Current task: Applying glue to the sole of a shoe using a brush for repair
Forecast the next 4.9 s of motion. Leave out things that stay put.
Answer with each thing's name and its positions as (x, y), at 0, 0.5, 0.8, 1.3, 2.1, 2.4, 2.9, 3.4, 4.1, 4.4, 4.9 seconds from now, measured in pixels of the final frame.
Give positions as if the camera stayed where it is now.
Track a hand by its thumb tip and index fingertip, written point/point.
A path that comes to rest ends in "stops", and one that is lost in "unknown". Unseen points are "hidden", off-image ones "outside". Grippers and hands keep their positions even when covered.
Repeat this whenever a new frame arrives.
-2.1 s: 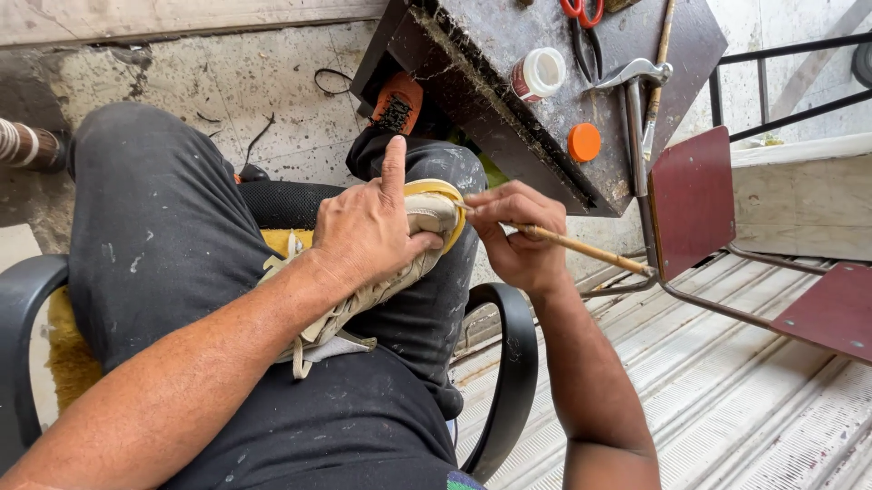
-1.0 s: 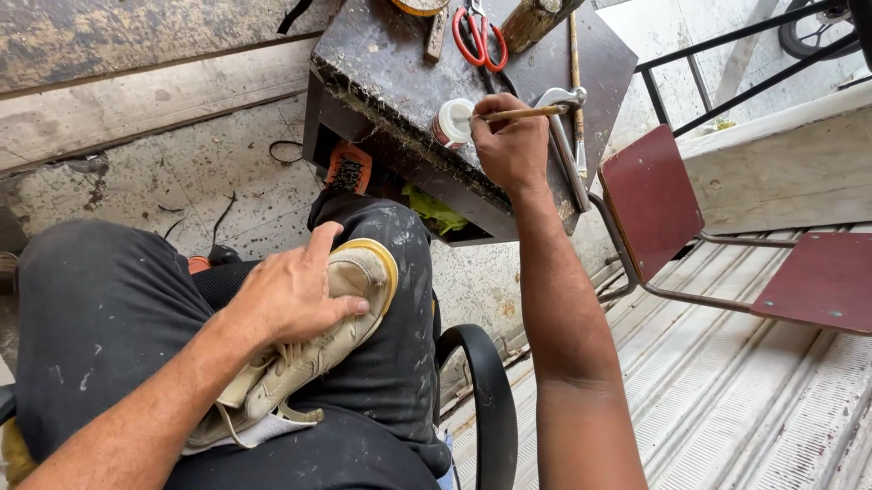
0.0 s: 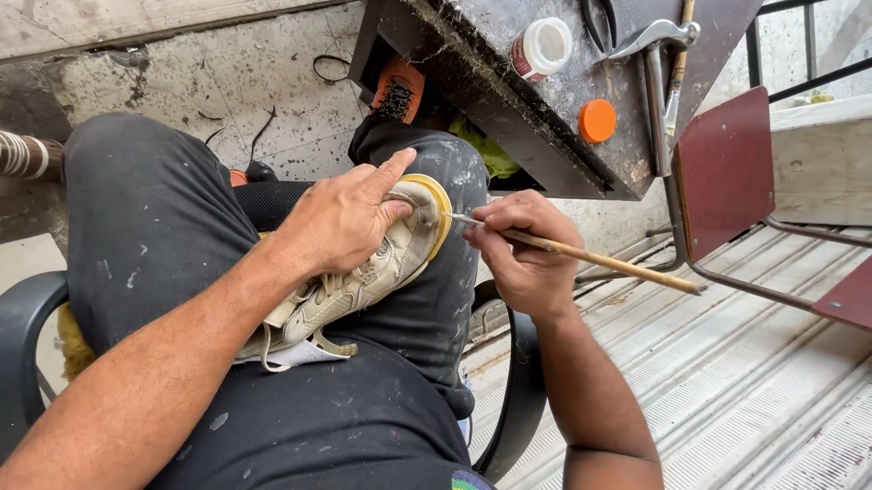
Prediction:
cream sneaker with yellow sole: (354, 279) (354, 283) (354, 289) (353, 292) (355, 295) (353, 299) (400, 291) (393, 288) (376, 281) (363, 279) (369, 273)
long wooden-handled glue brush: (572, 252) (554, 272) (541, 266) (539, 280) (550, 256) (513, 321) (623, 201) (591, 237) (693, 106) (614, 38) (646, 60)
left hand: (407, 198)/(412, 142) (409, 204)/(413, 148) (412, 212)/(413, 153) (416, 218)/(414, 161) (415, 228)/(417, 167) (417, 235)/(418, 169) (455, 187)/(441, 121) (473, 214)/(427, 176) (433, 209)/(402, 175) (420, 196)/(379, 167) (415, 173)/(393, 142)
right hand: (474, 223)/(489, 225) (461, 226)/(467, 239) (457, 220)/(464, 233) (458, 246)/(463, 257) (458, 223)/(464, 236) (457, 250)/(450, 258) (506, 170)/(523, 171) (512, 204)/(520, 204) (612, 84)/(614, 80) (565, 39)/(570, 32) (608, 41)/(612, 46)

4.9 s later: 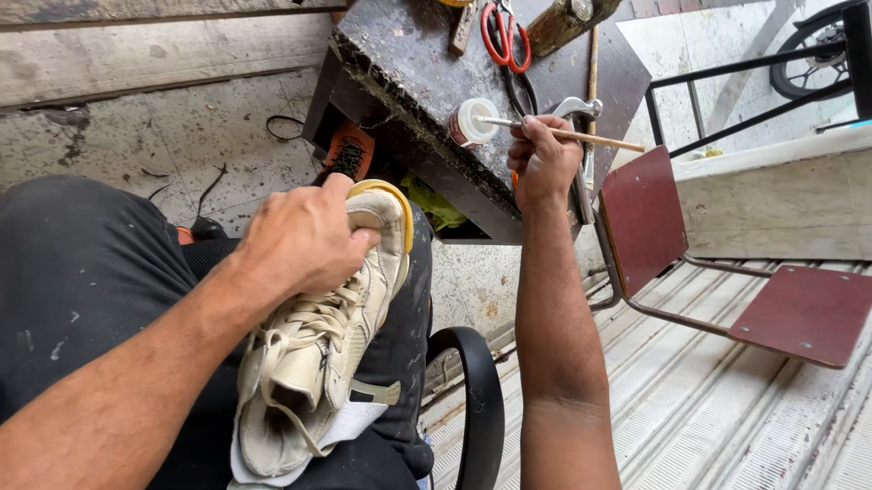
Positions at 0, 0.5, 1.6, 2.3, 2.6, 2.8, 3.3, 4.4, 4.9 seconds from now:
long wooden-handled glue brush: (560, 133) (581, 180) (487, 273) (500, 287) (483, 298) (461, 294) (500, 275) (617, 114) (537, 85)
left hand: (365, 233)/(344, 205) (371, 239)/(348, 210) (359, 227)/(348, 218) (364, 232)/(353, 218) (366, 238)/(354, 217) (363, 244)/(347, 216) (375, 248)/(365, 204) (388, 283)/(357, 194) (386, 287)/(351, 195)
right hand: (528, 117)/(532, 121) (550, 175)/(564, 167) (437, 234)/(434, 258) (436, 268)/(443, 288) (433, 262)/(436, 283) (426, 248)/(423, 270) (442, 253)/(449, 263) (585, 96)/(562, 115) (507, 94)/(500, 84)

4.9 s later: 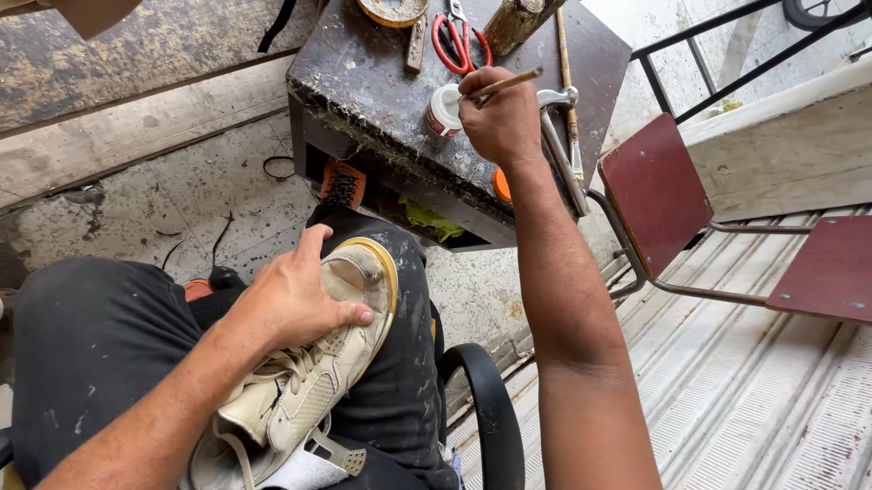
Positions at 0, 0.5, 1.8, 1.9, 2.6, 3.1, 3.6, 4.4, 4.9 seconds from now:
cream sneaker with yellow sole: (302, 370) (299, 379) (311, 384) (309, 383) (302, 390) (300, 387) (296, 391) (313, 399) (320, 401)
long wooden-handled glue brush: (496, 87) (555, 120) (467, 332) (460, 338) (469, 333) (481, 295) (458, 365) (438, 361) (469, 371)
left hand: (372, 318)/(327, 232) (365, 315)/(326, 248) (356, 325)/(318, 265) (357, 326)/(317, 264) (358, 336)/(318, 276) (356, 331)/(320, 271) (362, 345)/(333, 277) (350, 308)/(344, 279) (353, 310)/(347, 284)
right hand: (468, 102)/(459, 94) (503, 101)/(513, 112) (382, 314)/(388, 333) (382, 323)/(387, 341) (390, 291)/(395, 306) (391, 286)/(407, 295) (400, 317)/(399, 335) (383, 310)/(382, 325) (408, 346)/(409, 360)

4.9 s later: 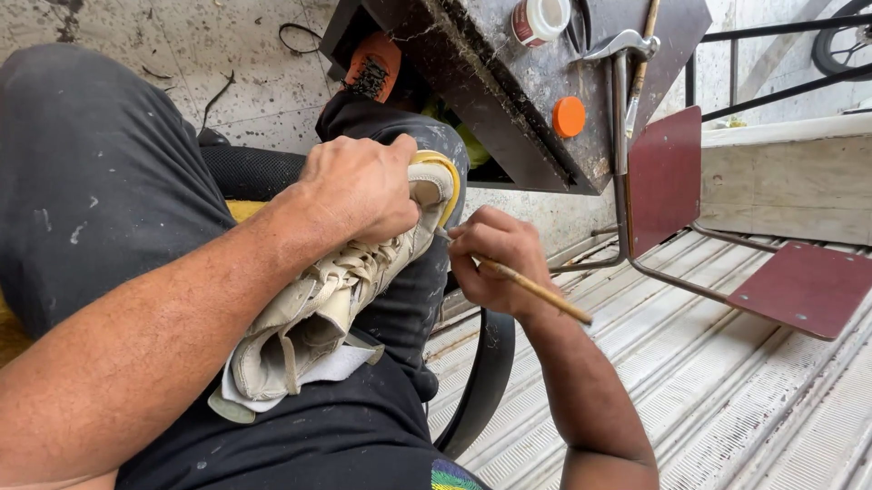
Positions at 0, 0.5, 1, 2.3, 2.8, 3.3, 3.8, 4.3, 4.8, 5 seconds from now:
cream sneaker with yellow sole: (347, 276) (346, 276) (331, 267) (375, 225) (376, 226) (378, 233) (386, 245) (379, 235) (383, 235) (388, 242)
long wooden-handled glue brush: (515, 276) (663, 199) (628, 25) (582, 183) (587, 174) (573, 185) (530, 253) (568, 215) (552, 257) (549, 254)
left hand: (405, 193)/(397, 168) (424, 259)/(399, 148) (390, 250)/(379, 161) (429, 201)/(408, 100) (432, 202)/(410, 101) (427, 193)/(404, 91) (415, 183)/(420, 98) (424, 197)/(409, 97) (432, 211)/(411, 96) (429, 206)/(418, 92)
right hand: (457, 241)/(458, 253) (559, 171)/(571, 184) (581, 17)/(581, 9) (493, 174)/(505, 173) (494, 161)/(503, 166) (482, 174)/(488, 187) (479, 205)/(476, 218) (474, 198)/(486, 209) (471, 215)/(476, 226) (478, 220)/(476, 235)

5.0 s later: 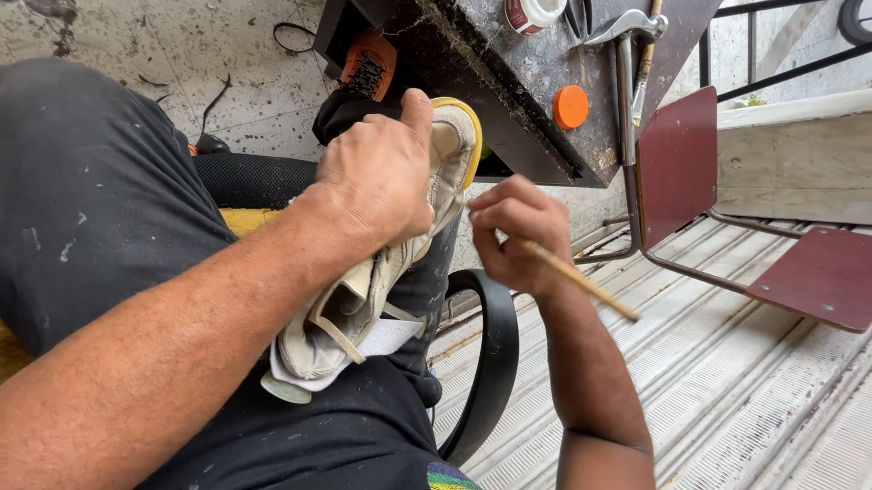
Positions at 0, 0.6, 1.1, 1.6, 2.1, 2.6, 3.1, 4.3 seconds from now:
cream sneaker with yellow sole: (384, 249) (366, 258) (354, 258) (365, 218) (379, 236) stops
long wooden-handled glue brush: (550, 259) (710, 138) outside (675, 104) (556, 243) (565, 232) (555, 252) (574, 254)
left hand: (424, 210)/(409, 92) (412, 225)/(393, 115) (399, 231)/(375, 103) (412, 207)/(392, 76) (415, 209)/(421, 74) (420, 215)/(431, 74) (409, 193)/(424, 71) (413, 203)/(433, 84)
right hand: (475, 224)/(473, 240) (593, 104)/(609, 108) outside (641, 59)/(643, 83) (475, 218)/(469, 228) (473, 206)/(475, 215) (474, 213)/(482, 221) (484, 221)/(484, 233)

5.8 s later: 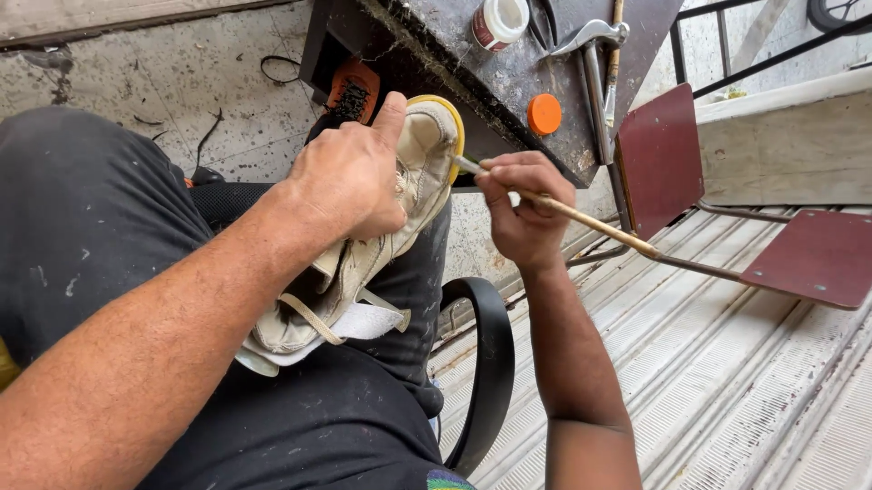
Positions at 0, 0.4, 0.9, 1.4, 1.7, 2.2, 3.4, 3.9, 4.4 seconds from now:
cream sneaker with yellow sole: (361, 234) (360, 236) (356, 232) (327, 253) (334, 185) (378, 184) (387, 188) (398, 197) (398, 195)
long wooden-handled glue brush: (553, 204) (554, 183) (606, 181) (593, 14) (599, 9) (625, 98) (559, 198) (558, 209) (556, 213)
left hand: (396, 209)/(393, 90) (396, 207)/(381, 92) (396, 227)/(374, 95) (358, 255)/(329, 152) (374, 194)/(318, 75) (407, 191)/(379, 106) (388, 173)/(384, 71) (411, 183)/(406, 76) (409, 184)/(404, 89)
right hand: (480, 180)/(489, 186) (476, 155)/(486, 162) (512, 173)/(523, 175) (542, 10)/(548, 0) (539, 12)/(545, 4) (606, 71)/(610, 84) (458, 195)/(468, 204) (464, 196)/(468, 210) (463, 205)/(476, 211)

